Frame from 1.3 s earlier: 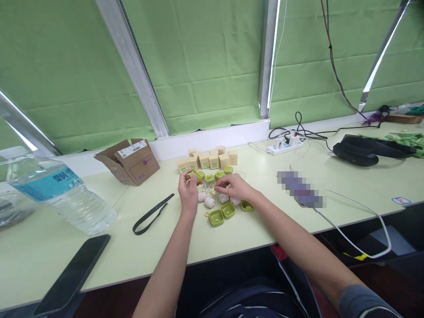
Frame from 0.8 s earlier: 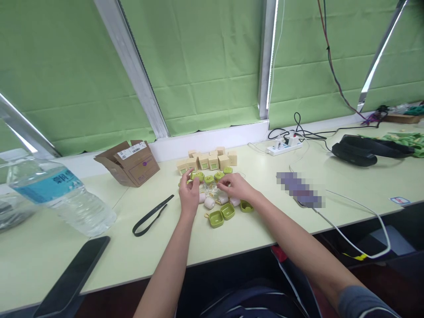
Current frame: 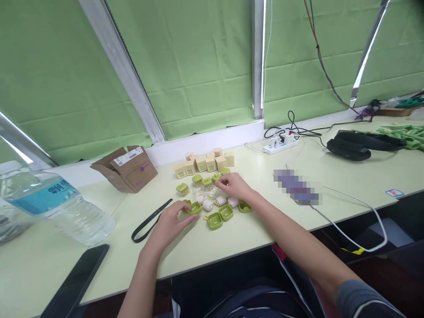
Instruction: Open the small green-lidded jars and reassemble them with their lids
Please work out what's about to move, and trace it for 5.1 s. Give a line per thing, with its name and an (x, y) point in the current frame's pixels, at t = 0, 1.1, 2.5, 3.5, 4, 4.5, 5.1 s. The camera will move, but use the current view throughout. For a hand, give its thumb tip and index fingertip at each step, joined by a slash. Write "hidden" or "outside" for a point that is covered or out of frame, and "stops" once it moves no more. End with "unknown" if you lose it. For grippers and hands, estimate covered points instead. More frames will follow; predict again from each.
green square lid: (195, 208) (196, 217) stops
green square lid: (207, 181) (207, 181) (207, 185) (205, 186) (195, 183) stops
small clear jar: (207, 187) (208, 187) (214, 184) (214, 185) (217, 184) (217, 210) (218, 182)
left hand: (196, 215)/(190, 213) (204, 181)/(205, 183) (204, 180)/(204, 182) (203, 183)/(201, 185) (193, 180)/(192, 181) stops
right hand: (217, 183)/(223, 190) (216, 184)/(221, 191) (211, 188)/(209, 178) (211, 190)/(211, 180) (213, 191)/(210, 177) (215, 209)/(220, 209) (215, 185)/(216, 182)

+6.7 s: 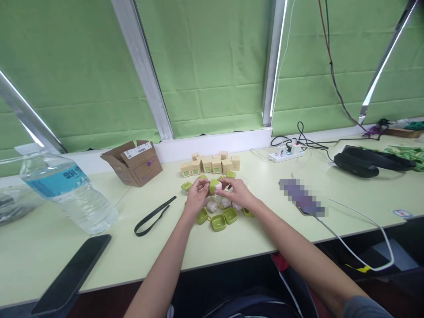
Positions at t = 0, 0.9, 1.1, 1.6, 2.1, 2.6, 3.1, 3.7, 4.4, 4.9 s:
green square lid: (213, 186) (213, 187) (214, 187) (213, 188) (214, 187) (215, 185) (215, 184) (201, 181) stops
white rounded insert: (219, 186) (219, 188) (220, 189) (219, 189) (218, 189) (220, 190) (221, 184) (222, 185) (218, 199) (220, 209)
left hand: (211, 183)/(209, 183) (216, 188)/(216, 182) (217, 189)/(216, 181) (216, 188)/(217, 184) (214, 188)/(216, 185) (216, 188)/(218, 185) (218, 188)/(218, 179) (205, 180)/(206, 177) stops
right hand: (215, 192)/(215, 185) (216, 195)/(215, 183) (216, 195)/(215, 182) (216, 195)/(213, 184) (217, 193)/(214, 188) (220, 194)/(218, 187) (220, 188)/(218, 182) (222, 185)/(221, 182) (218, 204)/(216, 197) (219, 216)/(216, 209)

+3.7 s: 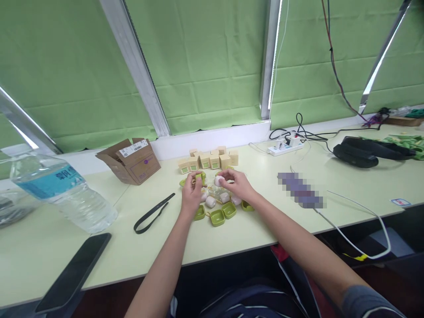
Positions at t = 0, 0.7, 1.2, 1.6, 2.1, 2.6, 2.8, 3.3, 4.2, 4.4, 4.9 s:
green square lid: (198, 178) (195, 177) (197, 177) (197, 177) (198, 178) (199, 178) (200, 178) (207, 180) (220, 181) stops
white rounded insert: (219, 181) (215, 195) (217, 205) (215, 199) (217, 203) (218, 206) stops
left hand: (201, 177)/(203, 173) (198, 176)/(199, 173) (200, 177)/(200, 174) (200, 178)/(201, 174) (201, 178)/(202, 174) (202, 178)/(203, 175) (203, 179)/(203, 175) (210, 183)/(211, 176) (216, 187)/(216, 180) stops
right hand: (219, 181)/(218, 177) (216, 200)/(213, 193) (217, 212)/(213, 205) (214, 203)/(211, 197) (217, 209)/(214, 202) (217, 211)/(215, 205) (218, 212)/(215, 206) (218, 185)/(219, 188) (220, 180)/(221, 183) stops

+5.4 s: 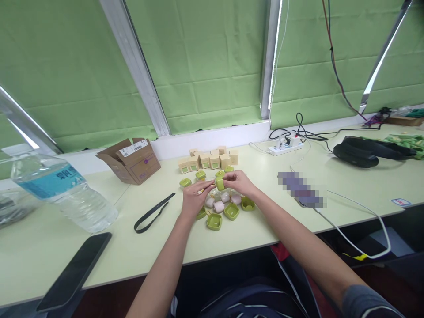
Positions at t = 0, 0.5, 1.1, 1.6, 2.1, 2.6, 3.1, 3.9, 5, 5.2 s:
green square lid: (220, 183) (219, 183) (219, 184) (219, 184) (218, 182) (220, 180) (218, 183) (206, 177) (206, 181) (206, 181)
left hand: (214, 186)/(215, 183) (215, 188)/(216, 183) (213, 185)/(213, 183) (213, 186)/(216, 184) (212, 185)/(213, 183) (216, 186)/(216, 174) (219, 189)/(218, 176) (206, 179)/(205, 171) unknown
right hand: (219, 183)/(219, 184) (221, 180)/(218, 181) (220, 184)/(218, 185) (218, 186)/(216, 184) (219, 184)/(216, 182) (219, 183)/(218, 182) (218, 186)/(217, 185) (225, 171)/(224, 171) (221, 180)/(219, 179) (223, 187)/(219, 184)

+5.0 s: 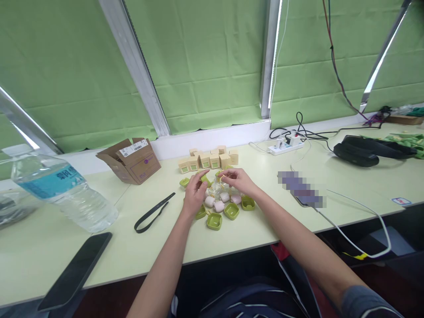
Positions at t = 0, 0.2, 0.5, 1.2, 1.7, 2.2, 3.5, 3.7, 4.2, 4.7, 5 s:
green square lid: (206, 181) (206, 181) (209, 181) (196, 190) (191, 198) (199, 226) stops
green square lid: (219, 175) (219, 175) (219, 175) (219, 175) (219, 175) (219, 175) (219, 175) (219, 175) (219, 173) (210, 171) (214, 181)
small clear jar: hidden hidden hidden (221, 180) (221, 180) (221, 180) (221, 180) (221, 180) (220, 179) (215, 171) (219, 180)
right hand: (221, 179)/(219, 179) (223, 187)/(219, 184) (225, 192)/(221, 192) (212, 204)/(210, 204) (214, 197)/(212, 198) (222, 180)/(221, 183) (235, 166)/(230, 174) (234, 167)/(230, 175) (234, 168)/(230, 176) (223, 174)/(222, 168) (217, 185)/(215, 173)

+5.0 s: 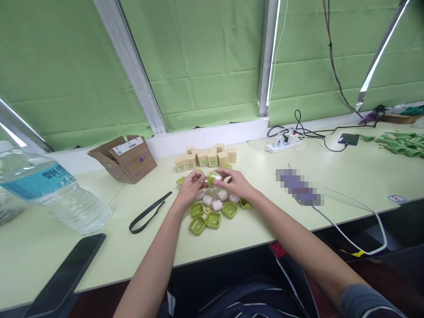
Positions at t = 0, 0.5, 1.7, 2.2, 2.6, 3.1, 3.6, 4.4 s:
green square lid: (211, 180) (212, 182) (198, 177) (194, 176) (197, 177) (201, 180) (202, 182) (204, 184)
small clear jar: (217, 178) (219, 180) (223, 174) (228, 165) (236, 164) (246, 165) (248, 177) (250, 179)
white rounded insert: (217, 179) (218, 180) (202, 181) (197, 180) (201, 180) (206, 182) (208, 185) (210, 186)
left hand: (207, 176)/(205, 178) (210, 180)/(207, 183) (196, 173)/(193, 177) (193, 175)/(190, 176) (196, 173)/(193, 176) (200, 175)/(197, 178) (202, 176)/(199, 180) (205, 177)/(201, 180)
right hand: (214, 184)/(213, 172) (215, 184)/(213, 174) (219, 178)/(219, 170) (226, 168)/(227, 159) (229, 167)/(232, 158) (243, 170)/(245, 160) (247, 180)/(248, 172) (243, 175)/(244, 168)

